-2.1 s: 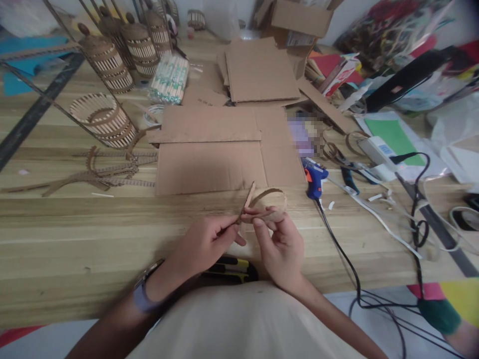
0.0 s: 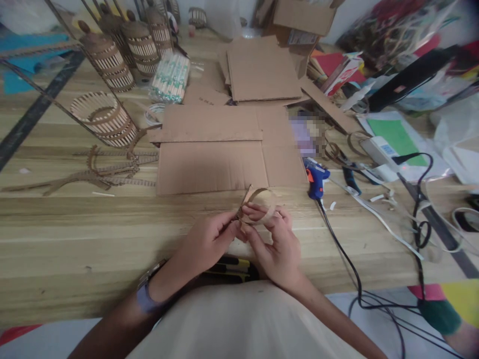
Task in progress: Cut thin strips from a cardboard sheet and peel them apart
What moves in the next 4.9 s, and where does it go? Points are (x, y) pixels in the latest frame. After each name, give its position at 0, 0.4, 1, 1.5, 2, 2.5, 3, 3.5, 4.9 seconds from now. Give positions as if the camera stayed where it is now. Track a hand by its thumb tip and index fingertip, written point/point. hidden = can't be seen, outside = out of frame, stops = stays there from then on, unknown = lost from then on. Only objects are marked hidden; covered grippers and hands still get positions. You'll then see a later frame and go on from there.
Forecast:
thin corrugated cardboard strip: (241, 210) (240, 215) (245, 224) (244, 216) (247, 216) (246, 218) (246, 220) (245, 224) (244, 224)
curled brown paper strip: (263, 189) (261, 188) (267, 186) (265, 191) (268, 193) (274, 189) (268, 189) (274, 189) (273, 192)
left hand: (243, 222)/(249, 228) (241, 225)/(239, 240) (246, 233)/(246, 254) (247, 225)/(249, 234) (247, 223)/(248, 234) (245, 225)/(251, 231) (245, 222)/(246, 233) (246, 226)/(251, 233) (245, 222)/(246, 234)
right hand: (246, 224)/(244, 218) (240, 227)/(240, 220) (254, 221)/(251, 223) (246, 229)/(246, 227) (253, 226)/(247, 227) (259, 226)/(255, 223) (251, 225)/(247, 224) (259, 222)/(254, 217) (249, 226)/(248, 224)

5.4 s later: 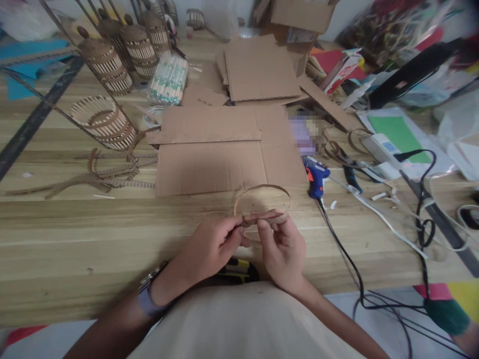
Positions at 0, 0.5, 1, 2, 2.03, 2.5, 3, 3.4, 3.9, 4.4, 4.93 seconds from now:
thin corrugated cardboard strip: (245, 227) (246, 227) (249, 227) (212, 260) (198, 265) (161, 214) (130, 170) (121, 177) (96, 209) stops
curled brown paper strip: (266, 185) (260, 184) (256, 184) (271, 176) (272, 175) (286, 188) outside (343, 132) (340, 147) stops
large cardboard sheet: (228, 152) (228, 152) (228, 152) (228, 152) (228, 152) (228, 152) (228, 152) (228, 152) (228, 150) (221, 166) (227, 171)
left hand: (244, 228)/(251, 236) (246, 225)/(246, 240) (249, 232)/(245, 251) (210, 265)/(200, 287) (189, 271)/(185, 294) unknown
right hand: (258, 221)/(252, 220) (249, 227)/(250, 224) (257, 211)/(260, 221) (294, 187)/(298, 195) (298, 186)/(301, 195) (339, 184)/(338, 192) outside (345, 133)/(357, 139) (299, 172)/(303, 173) (293, 195)/(297, 194) (307, 188)/(305, 187)

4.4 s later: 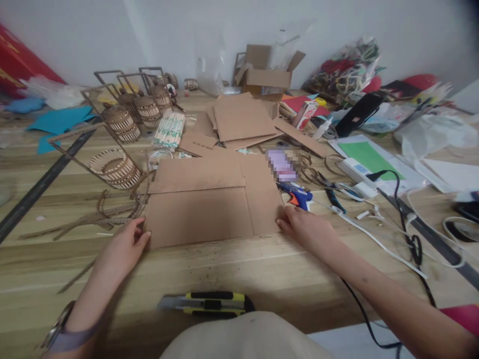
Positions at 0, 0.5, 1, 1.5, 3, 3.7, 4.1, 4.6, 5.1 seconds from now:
wide flat cardboard strip: (196, 184) (196, 184) (205, 190) (233, 220) (238, 226) stops
left hand: (147, 229)/(144, 220) (165, 209)/(163, 202) (185, 197)/(188, 188) (212, 216)/(224, 216) (222, 237)/(230, 231) (208, 238)/(216, 235) stops
right hand: (282, 220)/(286, 219) (294, 212)/(293, 211) (297, 217)/(293, 216) (288, 223)/(283, 207) (296, 227)/(282, 226) stops

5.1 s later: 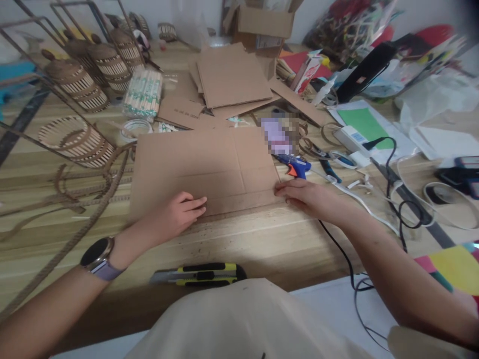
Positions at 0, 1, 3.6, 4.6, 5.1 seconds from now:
large cardboard sheet: (204, 176) (204, 176) (204, 176) (213, 166) (246, 66)
wide flat cardboard strip: (226, 202) (228, 201) (237, 202) (244, 197) (268, 64)
left hand: (197, 213)/(206, 212) (206, 201)/(221, 209) (220, 202)/(252, 203) (202, 205)/(222, 194) (174, 146)/(185, 119)
right hand: (288, 198)/(274, 199) (287, 198)/(274, 200) (276, 174)/(275, 180) unknown

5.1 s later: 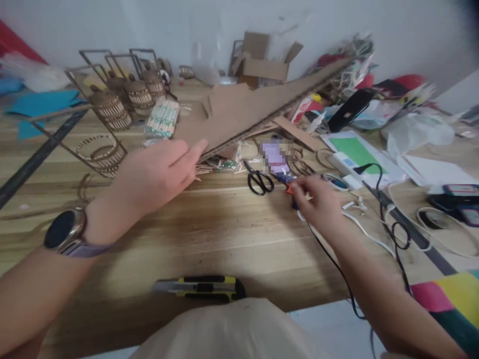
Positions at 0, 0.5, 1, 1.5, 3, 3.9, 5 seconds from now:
large cardboard sheet: (251, 112) (238, 87) (233, 120) (211, 188) stops
wide flat cardboard strip: (266, 112) (255, 71) (259, 123) (236, 213) (231, 214) stops
clear pen with black grip: hidden hidden hidden (340, 252) (297, 216) stops
left hand: (194, 164)/(202, 144) (173, 151)/(184, 130) (195, 172)/(208, 150) (215, 221)/(226, 213) (183, 231)/(191, 226) stops
right hand: (293, 183)/(291, 188) (236, 203)/(237, 207) (198, 176)/(197, 167) (326, 236)/(318, 235) (290, 210)/(283, 214) (298, 212)/(283, 212) (296, 212)/(282, 213)

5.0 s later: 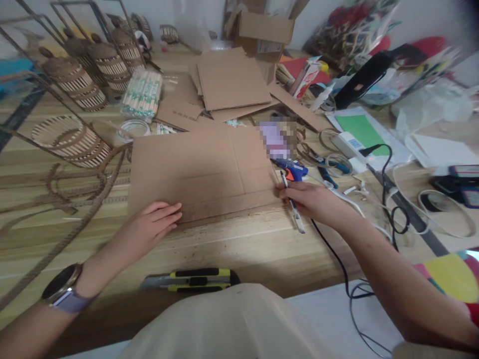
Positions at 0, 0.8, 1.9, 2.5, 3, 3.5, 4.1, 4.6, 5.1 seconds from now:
clear pen with black grip: (293, 203) (292, 200) (290, 203) (290, 204) (291, 204) (292, 202) (272, 224) (257, 223) (296, 215)
left hand: (175, 223)/(185, 217) (175, 222)/(184, 215) (173, 224)/(184, 216) (177, 209)/(184, 220) (208, 201)/(246, 201) (208, 203)/(257, 207) (199, 202)/(253, 208) (209, 206)/(255, 210) (204, 203)/(252, 210)
right hand: (294, 199)/(280, 201) (294, 198)/(278, 198) (290, 200)/(279, 199) (291, 199)/(276, 198) (292, 198)/(275, 198) (291, 200)/(276, 197) (242, 219)/(238, 219) (231, 219)/(227, 220) (265, 210)/(262, 210)

